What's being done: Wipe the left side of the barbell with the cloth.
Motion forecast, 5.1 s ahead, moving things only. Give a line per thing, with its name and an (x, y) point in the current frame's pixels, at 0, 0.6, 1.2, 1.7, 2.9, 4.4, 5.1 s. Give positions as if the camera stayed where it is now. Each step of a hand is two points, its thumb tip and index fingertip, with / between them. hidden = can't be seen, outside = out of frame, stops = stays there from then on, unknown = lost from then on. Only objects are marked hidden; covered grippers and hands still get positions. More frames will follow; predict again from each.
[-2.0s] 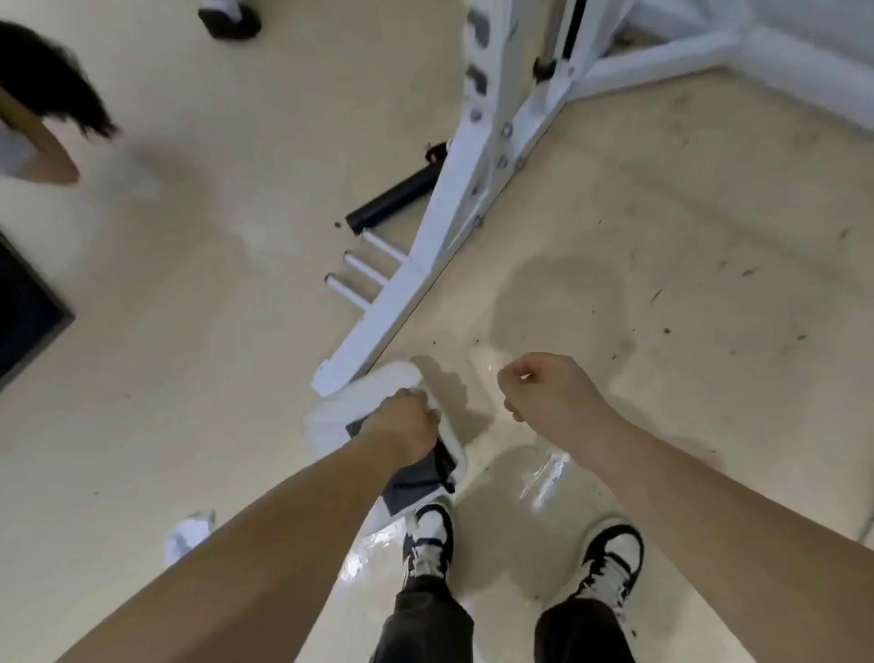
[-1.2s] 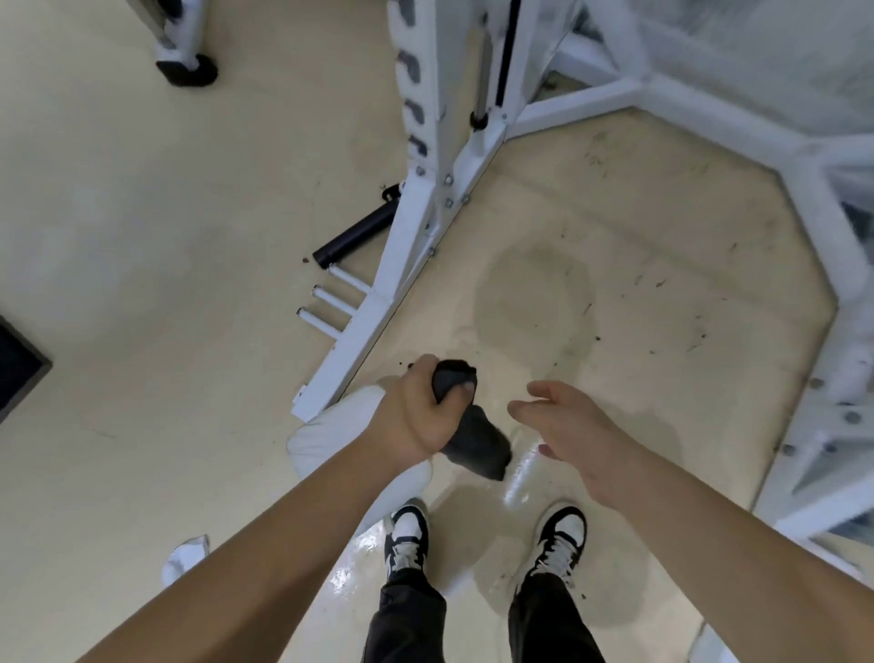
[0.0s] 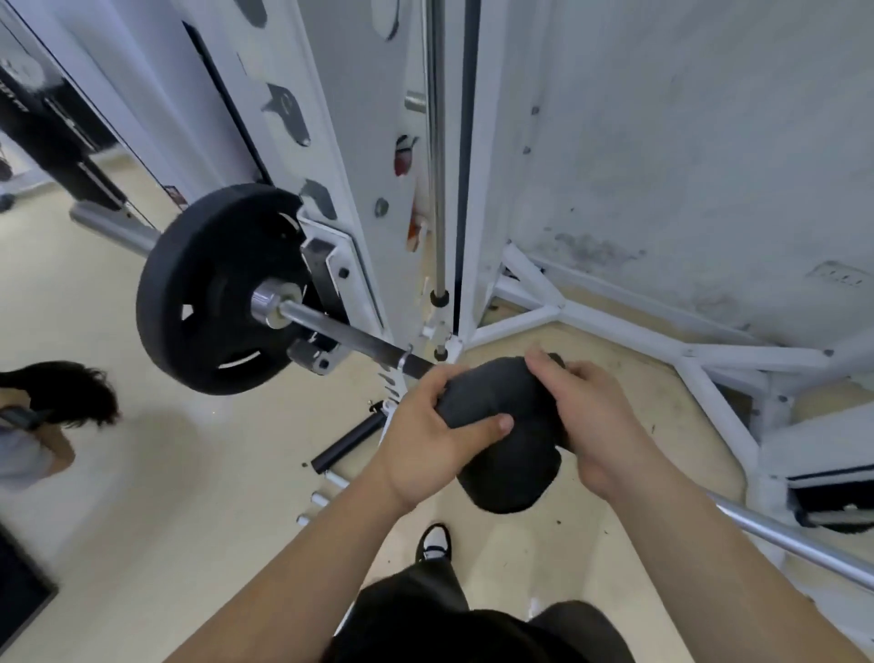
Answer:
dark grey cloth: (508, 435) (321, 321) (339, 348) (310, 298) (325, 320) (450, 372) (515, 398)
left hand: (511, 423)/(484, 383) (346, 338)/(306, 298) (346, 369)/(338, 359) (319, 318)/(297, 307) (311, 324)/(297, 320) (447, 371)/(447, 359) (529, 391)/(510, 384)
right hand: (528, 345)/(525, 364) (393, 353)/(407, 361) (399, 355)/(402, 360) (399, 355)/(404, 360) (399, 357)/(404, 364) (493, 407)/(503, 406) (587, 437)/(596, 426)

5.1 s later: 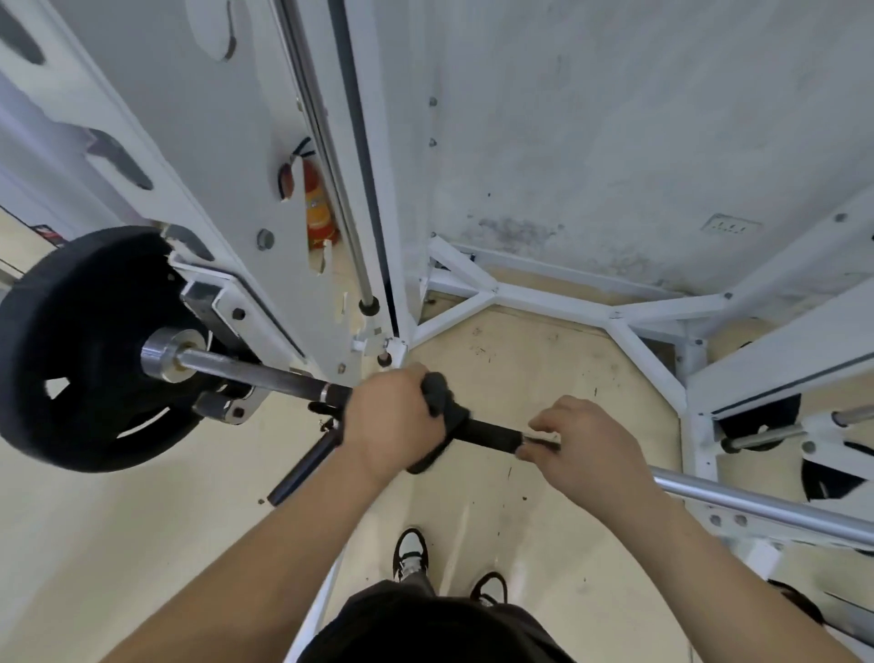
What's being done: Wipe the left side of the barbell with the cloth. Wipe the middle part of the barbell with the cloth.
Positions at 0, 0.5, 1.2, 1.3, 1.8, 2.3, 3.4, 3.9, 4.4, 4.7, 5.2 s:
dark grey cloth: (440, 414) (483, 409) (373, 433) (292, 453) (322, 429) (360, 452) (303, 412) (450, 455) (541, 455) (691, 495) (728, 500)
left hand: (453, 403)/(436, 398) (484, 418)/(479, 406) (321, 434)/(315, 425) (255, 445)/(247, 445) (292, 402)/(287, 406) (337, 412)/(345, 418) (305, 403)/(307, 400) (443, 456)/(446, 444) (551, 467)/(532, 434) (697, 516)/(694, 476) (723, 514)/(709, 473)
right hand: (515, 438)/(524, 423) (537, 432)/(529, 419) (447, 399)/(438, 385) (421, 401)/(418, 386) (379, 402)/(381, 405) (382, 400)/(383, 403) (433, 410)/(431, 398) (559, 433)/(535, 427) (673, 490)/(668, 466) (709, 497)/(699, 476) (811, 547)/(804, 480)

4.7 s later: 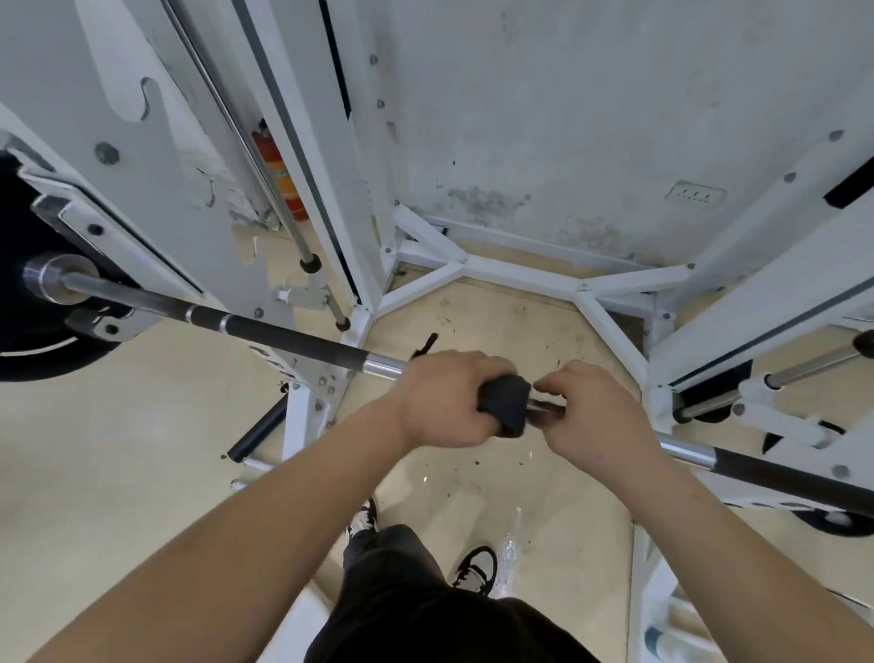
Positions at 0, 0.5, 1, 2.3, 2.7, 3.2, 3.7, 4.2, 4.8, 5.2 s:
dark grey cloth: (503, 403) (547, 412) (607, 433) (444, 378) (432, 424) (529, 429) (587, 450) (613, 449) (683, 470) (671, 489)
left hand: (498, 419)/(514, 388) (534, 422)/(539, 390) (592, 448)/(597, 400) (466, 379)/(457, 368) (427, 446)/(418, 419) (491, 393)/(498, 397) (554, 409)/(556, 425) (581, 410)/(581, 428) (658, 431)/(649, 444) (657, 441)/(641, 460)
right hand: (534, 411)/(532, 394) (626, 460)/(635, 400) (757, 484)/(745, 471) (598, 426)/(571, 388) (585, 402)/(555, 388) (583, 411)/(560, 381) (706, 481)/(713, 456) (736, 480)/(725, 457) (758, 474)/(732, 457) (769, 494)/(734, 453)

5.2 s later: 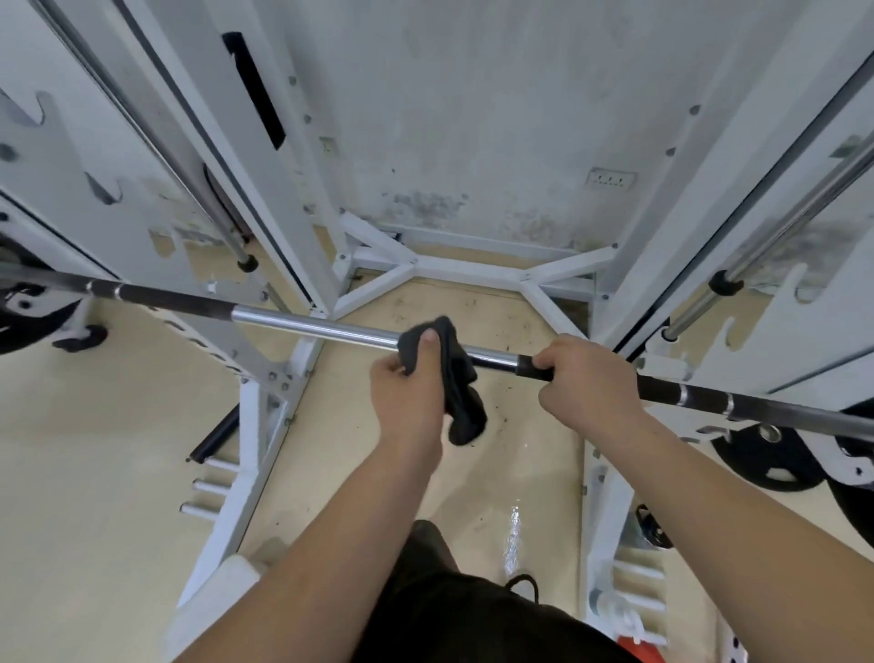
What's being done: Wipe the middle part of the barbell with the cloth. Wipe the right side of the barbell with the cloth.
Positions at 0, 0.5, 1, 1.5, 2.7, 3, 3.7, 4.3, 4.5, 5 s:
dark grey cloth: (452, 376) (510, 343) (580, 360) (626, 385) (616, 385) (669, 391) (735, 407) (815, 406) outside outside
left hand: (430, 333)/(435, 358) (524, 347)/(515, 327) (547, 368)/(555, 343) (569, 386)/(597, 357) (615, 373)/(627, 355) (673, 406)/(661, 362) (753, 398)/(744, 374) (805, 425)/(811, 393) outside (825, 444)/(871, 431)
right hand: (554, 384)/(534, 357) (624, 385)/(618, 364) (687, 414)/(686, 411) (698, 393)/(689, 405) (685, 406)/(695, 399) (804, 426)/(804, 413) outside outside outside outside

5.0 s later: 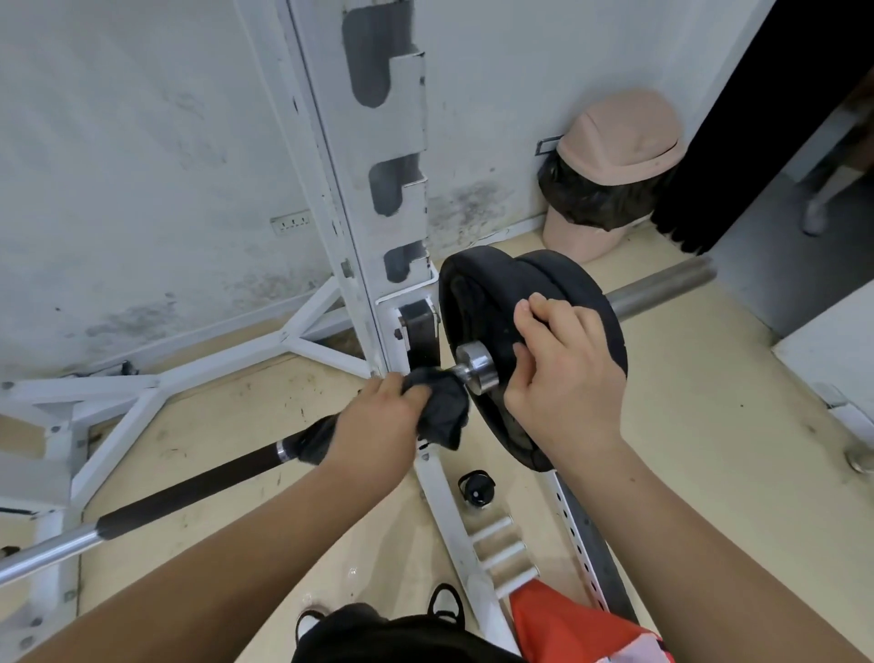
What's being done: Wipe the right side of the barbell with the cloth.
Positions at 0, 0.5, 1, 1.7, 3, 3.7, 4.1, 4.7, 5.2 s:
dark grey cloth: (433, 407) (323, 431) (301, 432) (185, 552) (301, 466) (414, 374) (404, 390) (349, 410) (339, 406)
left hand: (396, 423)/(423, 391) (286, 466)/(296, 437) (275, 436)/(274, 431) (158, 569)/(182, 564) (312, 450)/(314, 439) (427, 367)/(443, 368) (345, 422)/(340, 419) (341, 427)/(327, 433) (272, 454)/(263, 413)
right hand: (536, 344)/(528, 306) (456, 384)/(449, 351) (340, 424)/(346, 416) (220, 496)/(222, 484) (445, 423)/(424, 411) (443, 428)/(427, 356) (436, 407)/(446, 366) (389, 434)/(398, 419) (365, 403)/(368, 385)

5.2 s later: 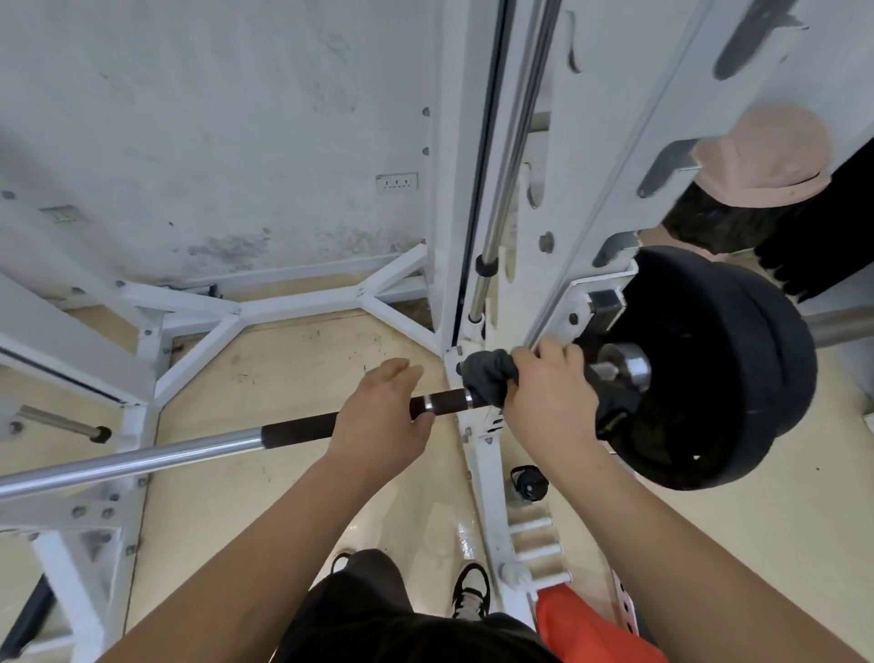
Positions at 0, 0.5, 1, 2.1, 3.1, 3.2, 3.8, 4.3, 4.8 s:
dark grey cloth: (490, 377) (439, 362) (324, 375) (614, 389) (595, 385) (595, 377) (596, 355) (639, 379) (475, 494)
left hand: (427, 408)/(418, 367) (318, 417)/(335, 368) (258, 405)/(269, 356) (602, 411)/(621, 362) (566, 399)/(590, 377) (575, 388)/(596, 372) (606, 405)/(635, 368) (610, 412)/(638, 396) (498, 452)/(499, 444)
right hand: (519, 381)/(523, 364) (452, 363)/(460, 358) (334, 374)/(348, 384) (731, 350)/(745, 322) (728, 342)/(738, 309) (726, 343)/(737, 308) (723, 341)/(733, 307) (720, 340)/(733, 306) (694, 359)/(700, 325)

